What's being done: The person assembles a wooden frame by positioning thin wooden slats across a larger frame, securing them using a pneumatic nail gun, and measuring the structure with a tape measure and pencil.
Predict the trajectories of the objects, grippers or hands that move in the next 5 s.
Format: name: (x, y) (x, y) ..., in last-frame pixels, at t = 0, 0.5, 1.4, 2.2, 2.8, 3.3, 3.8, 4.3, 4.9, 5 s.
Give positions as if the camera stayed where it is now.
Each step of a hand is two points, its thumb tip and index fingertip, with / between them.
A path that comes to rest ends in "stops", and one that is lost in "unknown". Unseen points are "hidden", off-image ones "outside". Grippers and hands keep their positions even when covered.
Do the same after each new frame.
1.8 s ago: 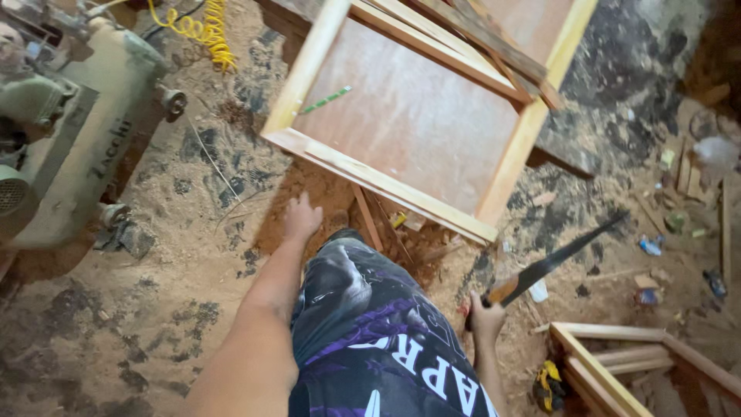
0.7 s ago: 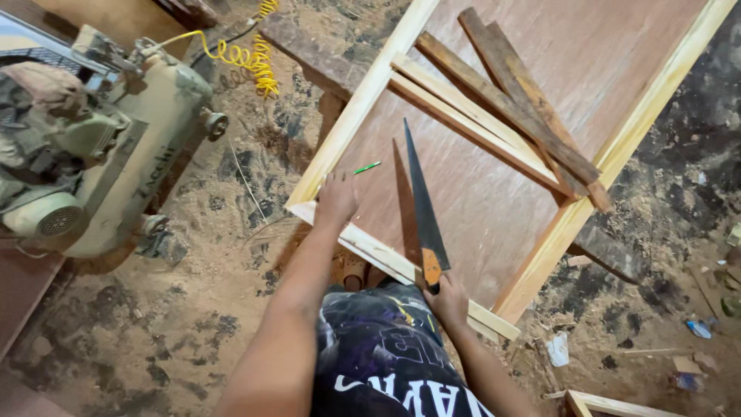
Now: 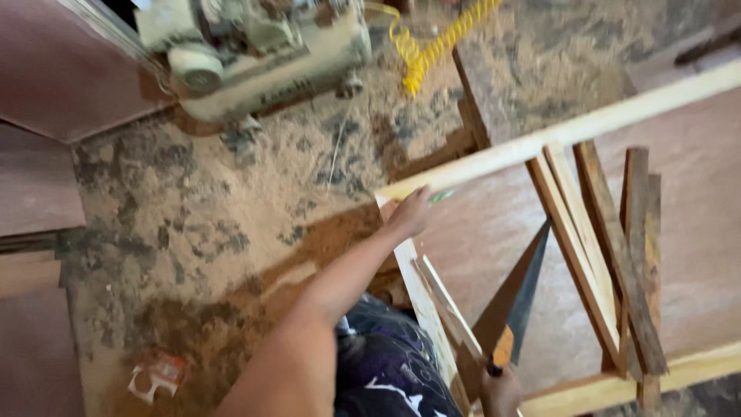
hand saw with orange and black handle: (519, 307) (516, 302) (340, 7) outside outside outside outside outside outside outside
green pencil: (435, 198) (358, 200) hidden hidden hidden outside outside outside outside outside
short pale wooden strip: (454, 310) (483, 300) (483, 300) hidden hidden hidden hidden hidden hidden hidden
left hand: (429, 201)/(431, 186) (348, 203)/(346, 200) (342, 13)/(343, 16) outside outside outside outside outside outside outside
right hand: (482, 357)/(494, 360) (472, 335)/(488, 347) (323, 54)/(346, 58) outside outside outside outside outside outside outside

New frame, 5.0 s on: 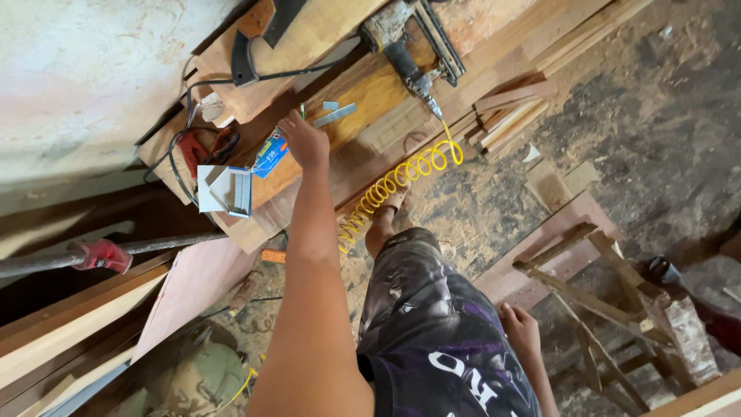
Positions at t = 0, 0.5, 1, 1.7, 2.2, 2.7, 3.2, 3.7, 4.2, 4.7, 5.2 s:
green pencil: (302, 114) (301, 115) (300, 116) (302, 121) (303, 134) (303, 134) (303, 134) hidden hidden hidden hidden
pneumatic nail gun: (408, 46) (408, 46) (408, 46) (408, 46) (408, 46) (405, 43) (414, 79) (545, 228) outside outside outside
left hand: (307, 128)/(295, 112) (314, 139)/(306, 114) (309, 136)/(295, 110) (327, 139)/(309, 116) (352, 157)/(339, 140) (421, 62)/(397, 76) (416, 106)/(409, 103) (526, 245)/(529, 235) outside outside outside
right hand: (505, 304)/(499, 309) (496, 312)/(490, 318) (506, 316)/(502, 322) (506, 296)/(502, 300) (501, 289)/(496, 296) (493, 323)/(487, 325) (483, 328)/(474, 330) (483, 354)/(477, 352) outside outside outside

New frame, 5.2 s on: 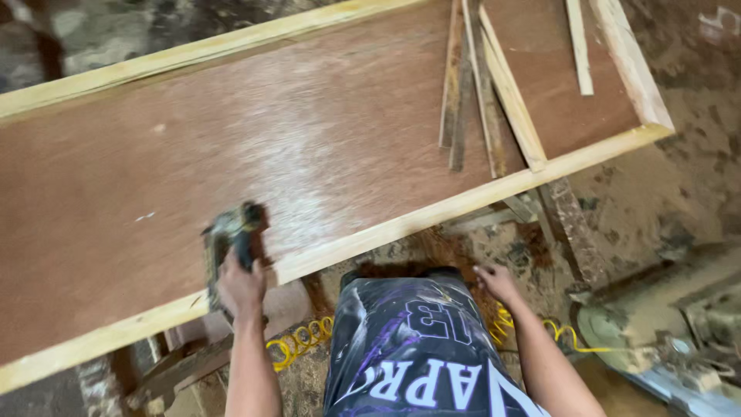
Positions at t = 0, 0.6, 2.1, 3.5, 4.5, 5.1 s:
pneumatic nail gun: (235, 246) (223, 254) stops
thin orange-brown wooden slat: (449, 70) (449, 70) (376, 94) (281, 152) (273, 144) (250, 144)
pale wooden slat with a dark side: (461, 98) (461, 98) (484, 75) (380, 126) (364, 114) (367, 107)
thin yellowish slat with a dark side: (483, 87) (480, 84) (497, 73) stops
left hand: (257, 262)/(231, 248) (254, 238)/(230, 260) (397, 160)/(387, 161) (311, 210)/(282, 199) (299, 198)/(281, 197) (277, 197)/(266, 198)
right hand: (471, 264)/(474, 274) (503, 160)/(506, 164) (481, 138)/(480, 140) (393, 176)/(408, 181) (382, 182)/(387, 167) (387, 175)/(397, 165)

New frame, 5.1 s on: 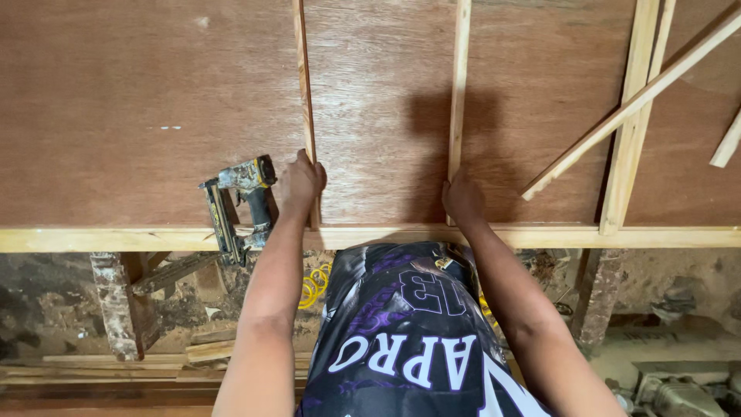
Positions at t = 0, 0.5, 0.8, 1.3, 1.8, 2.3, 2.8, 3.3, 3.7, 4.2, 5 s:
thin orange-brown wooden slat: (306, 93) (302, 89) (312, 91) (316, 90) (319, 89) (320, 68) (314, 93) stops
pale wooden slat with a dark side: (459, 93) (480, 89) (486, 92) (477, 88) (477, 96) stops
thin yellowish slat with a dark side: (633, 104) (633, 104) (633, 104) (633, 104) (633, 104) (633, 104) (633, 104) (684, 58) (567, 103) (444, 123) (431, 145)
pale wooden slat with a dark side: (628, 116) (628, 116) (628, 116) (628, 116) (628, 116) (628, 116) (643, 91) (649, 102) (584, 84) (437, 97) (430, 160)
thin pale wooden slat: (648, 104) (648, 104) (648, 104) (648, 104) (648, 104) (648, 104) (648, 104) (648, 104) (648, 104) (651, 95) (634, 131)
left hand: (318, 165)/(306, 159) (315, 166)/(301, 158) (319, 167)/(306, 158) (325, 166)/(312, 157) (325, 166)/(311, 155) (336, 164)/(309, 155) (534, 190)/(522, 162) (627, 167)/(594, 149) (601, 150)/(583, 140) (477, 161)/(465, 147) (464, 188)/(455, 188)
right hand: (445, 181)/(461, 173) (452, 181)/(468, 176) (464, 182)/(480, 177) (457, 182)/(472, 178) (456, 185)/(473, 179) (569, 191)/(575, 197) (619, 187)/(645, 176) (613, 200)/(610, 200) (618, 185)/(611, 184) (631, 155)/(644, 148) (526, 193)/(526, 166)

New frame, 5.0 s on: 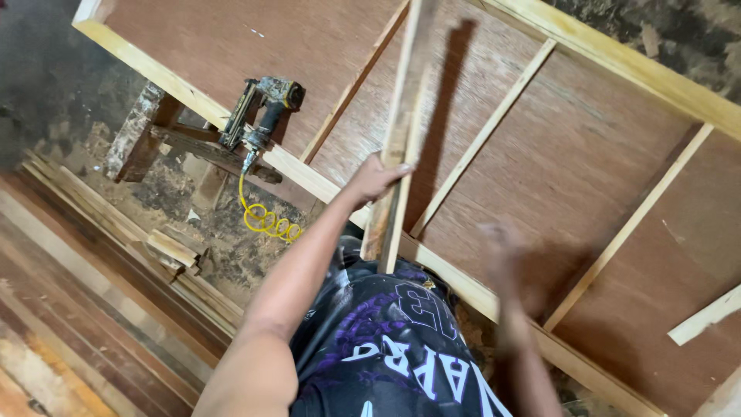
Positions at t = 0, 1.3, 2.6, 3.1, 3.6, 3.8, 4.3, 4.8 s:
pneumatic nail gun: (263, 112) (263, 112) (262, 107) (195, 91) (162, 106) (168, 101) (169, 94) (174, 97)
thin yellowish slat with a dark side: (415, 133) (400, 121) (344, 66) (310, 45) (286, 32) (289, 33) (311, 39) (300, 47)
pale wooden slat with a dark side: (396, 122) outside outside stops
left hand: (412, 169)/(409, 171) outside (269, 124)/(260, 101) (199, 108)/(187, 88) (164, 120)/(153, 106) (169, 116)/(158, 101) (171, 109)/(161, 93) (175, 112)/(166, 95)
right hand: (469, 224)/(483, 206) (350, 191)/(350, 199) (322, 108)/(316, 121) (267, 82)/(276, 94) (245, 56)/(255, 67) (250, 58)/(260, 65) (271, 65)/(275, 74) (269, 61)/(271, 68)

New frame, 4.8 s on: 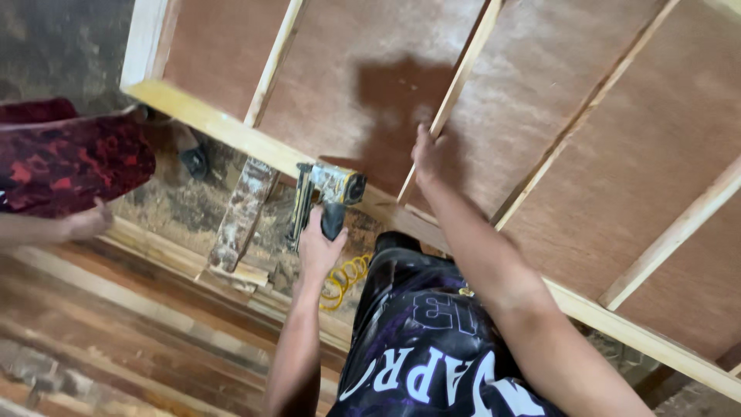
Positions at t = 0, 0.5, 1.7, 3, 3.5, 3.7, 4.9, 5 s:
pneumatic nail gun: (326, 202) (326, 204) (329, 205) (329, 204) (326, 205) (328, 207) (450, 191) (444, 187)
thin yellowish slat with a dark side: (452, 93) (447, 93) (433, 89) (444, 88) (442, 87) (441, 89) (477, 106) (477, 106)
left hand: (346, 229)/(324, 207) (345, 232)/(322, 211) (349, 231)/(327, 209) (348, 231)/(326, 208) (347, 234)/(325, 213) (348, 239)/(326, 217) (489, 239)/(476, 212) (488, 235)/(469, 210)
right hand: (422, 124)/(425, 132) (414, 127)/(414, 133) (402, 125)/(409, 136) (415, 127)/(421, 142) (411, 126)/(414, 141) (408, 128)/(410, 142) (575, 294)/(569, 300) (581, 296)/(575, 303)

